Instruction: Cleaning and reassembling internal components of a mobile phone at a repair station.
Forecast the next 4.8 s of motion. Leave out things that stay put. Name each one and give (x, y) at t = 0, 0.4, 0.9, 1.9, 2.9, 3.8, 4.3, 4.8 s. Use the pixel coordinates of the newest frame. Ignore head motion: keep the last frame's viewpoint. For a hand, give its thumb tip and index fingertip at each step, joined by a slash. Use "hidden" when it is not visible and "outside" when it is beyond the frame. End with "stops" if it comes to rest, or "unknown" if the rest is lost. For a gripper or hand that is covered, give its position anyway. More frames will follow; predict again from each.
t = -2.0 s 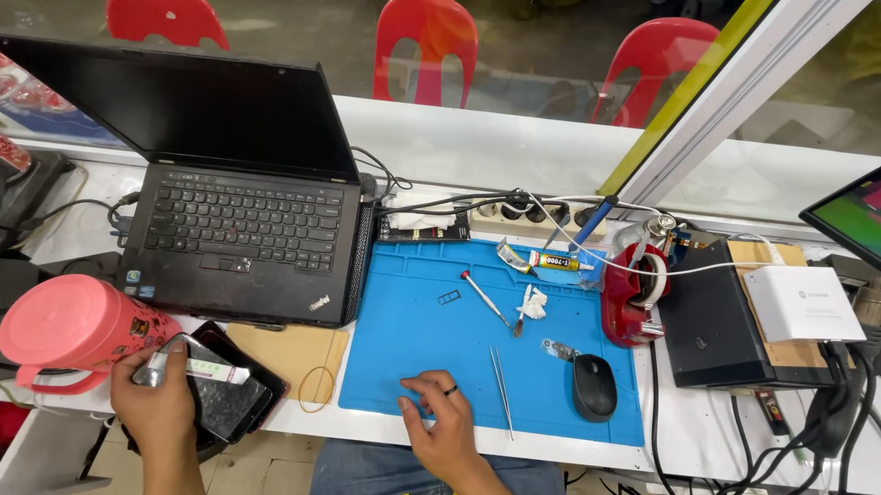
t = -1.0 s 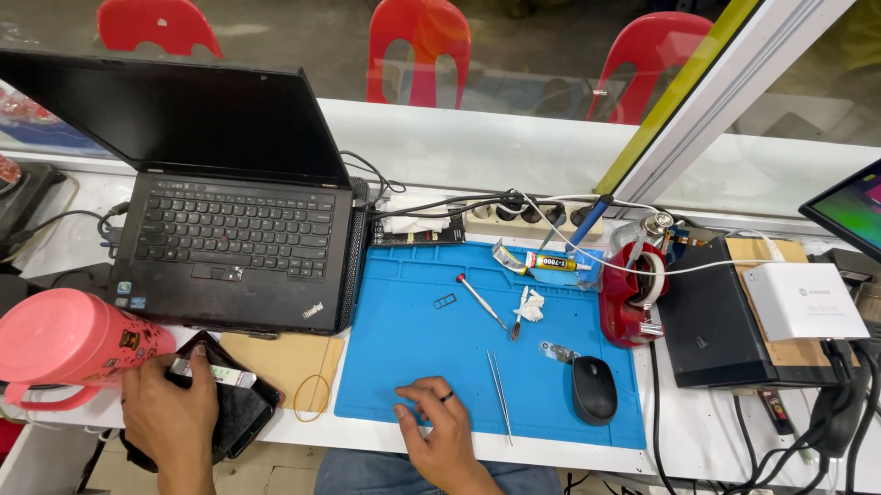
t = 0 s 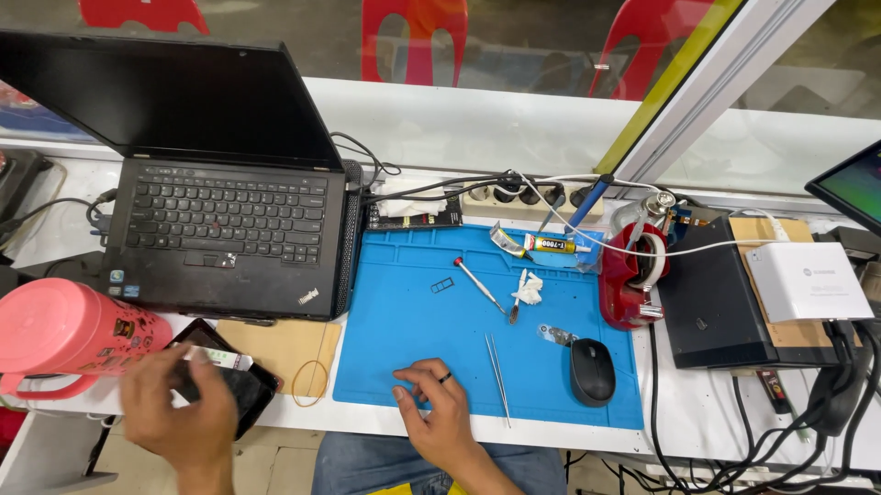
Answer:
left hand: (188, 348)/(182, 348) (392, 372)/(390, 368) (403, 371)/(398, 369) stops
right hand: (399, 388)/(393, 377) (417, 374)/(409, 369) (439, 317)/(436, 313) (452, 311)/(448, 307) stops

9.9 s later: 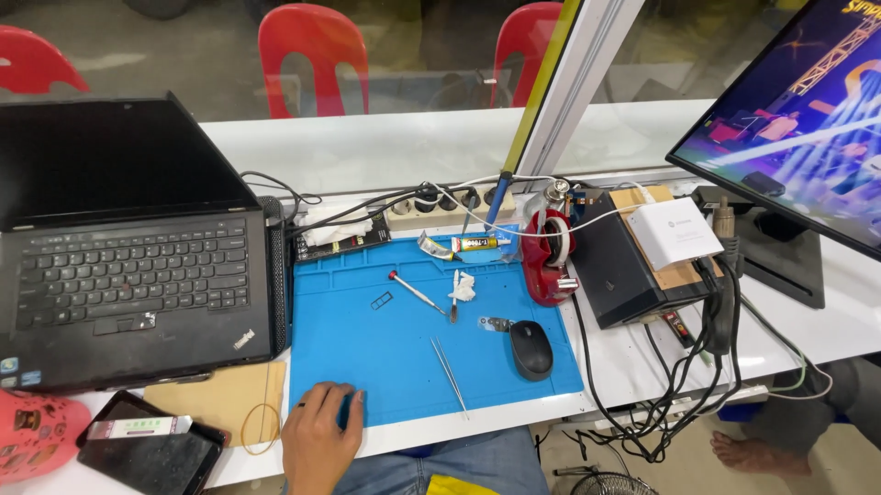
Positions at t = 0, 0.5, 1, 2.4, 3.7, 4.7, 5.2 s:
black smartphone in dark case: hidden hidden (645, 493) (582, 359) (601, 355) (590, 347) (578, 342)

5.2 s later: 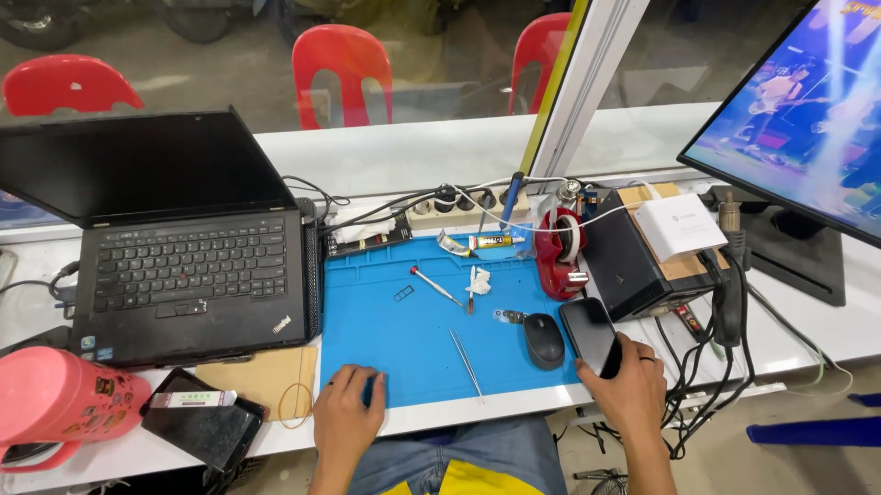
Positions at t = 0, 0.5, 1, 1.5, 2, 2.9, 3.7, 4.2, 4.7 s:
flat metal pry tool with white label: (194, 399) (194, 399) (194, 399) (194, 399) (194, 399) (194, 399) (284, 352) (472, 274) (457, 278)
black phone with loose back cover: (198, 425) (198, 425) (198, 425) (198, 425) (198, 425) (201, 427) (190, 428) (376, 276) (381, 292)
left hand: (380, 380)/(377, 381) (380, 380)/(375, 382) (380, 381)/(376, 383) (380, 381)/(376, 382) (379, 381)/(375, 382) (211, 429)/(165, 443) (188, 442)/(165, 447) (378, 286)/(362, 261) (391, 294)/(374, 273)
right hand: (579, 365)/(621, 338) (574, 366)/(617, 332) (574, 367)/(617, 334) (574, 367)/(617, 334) (574, 367)/(617, 334) (258, 415)/(246, 392) (289, 377)/(286, 368) (443, 262)/(435, 262) (426, 274)/(420, 270)

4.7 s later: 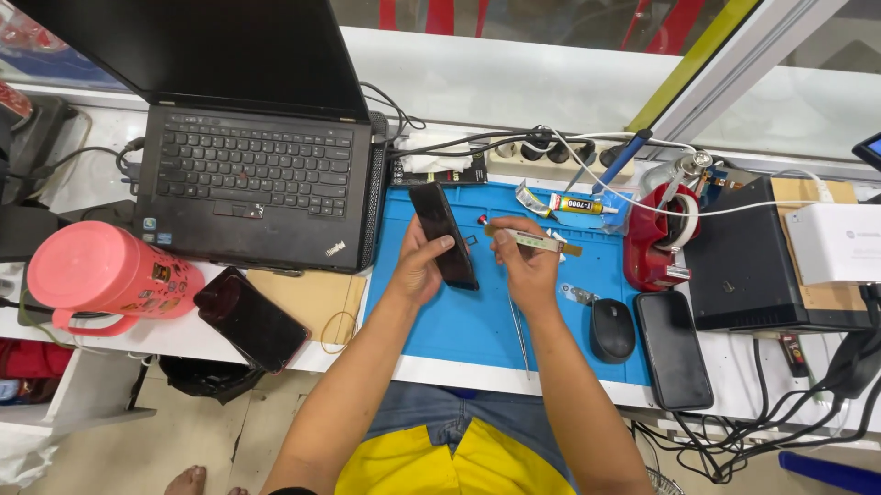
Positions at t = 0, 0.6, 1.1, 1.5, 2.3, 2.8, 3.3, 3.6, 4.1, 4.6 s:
flat metal pry tool with white label: (534, 241) (538, 238) (525, 252) (522, 250) (515, 276) (540, 277) (540, 289) (488, 315) (494, 308) (478, 312)
black phone with loose back cover: (445, 237) (455, 253) (459, 262) (458, 266) (456, 268) (467, 274) (427, 251) (421, 255) (436, 238) (410, 227)
left hand: (455, 241)/(440, 212) (468, 253)/(458, 227) (472, 253)/(462, 236) (472, 254)/(461, 243) (477, 252)/(469, 265) (488, 265)/(487, 264) (390, 215)/(405, 213) (381, 217)/(399, 216) (452, 252)/(427, 199) (416, 232)/(400, 187)
right hand: (500, 228)/(493, 221) (509, 219)/(493, 209) (494, 239)/(487, 230) (486, 237)/(487, 227) (490, 251)/(483, 245) (504, 262)/(499, 258) (514, 273)/(499, 263) (454, 303)/(461, 281) (474, 289)/(479, 265) (563, 317)/(559, 289)

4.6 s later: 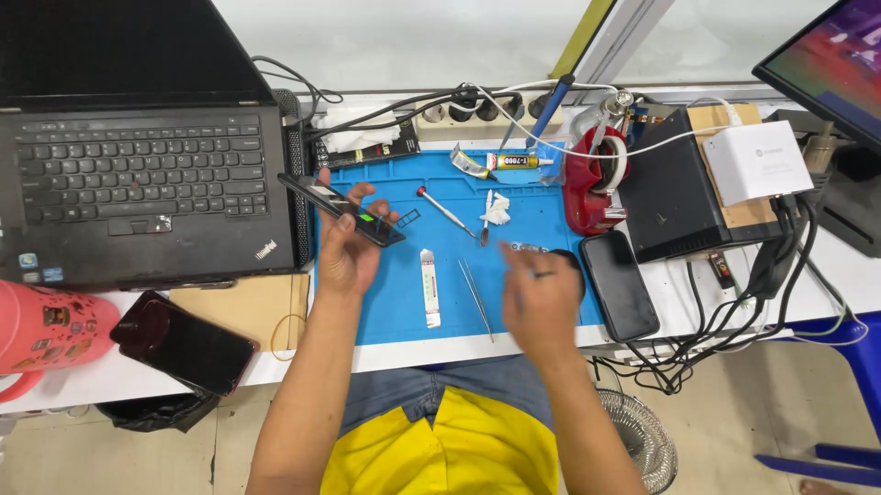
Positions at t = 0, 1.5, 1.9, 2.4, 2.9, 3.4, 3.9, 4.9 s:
black smartphone in dark case: (618, 286) (598, 232) (598, 231) (619, 234) (609, 200) (613, 198) (646, 207) (675, 215)
right hand: (515, 274)/(506, 247) (563, 253)/(646, 224) (564, 253)/(647, 224) (580, 250)/(663, 230) (557, 212)/(650, 204) (563, 210)/(656, 202) (593, 215)/(686, 213) (618, 222)/(708, 228)

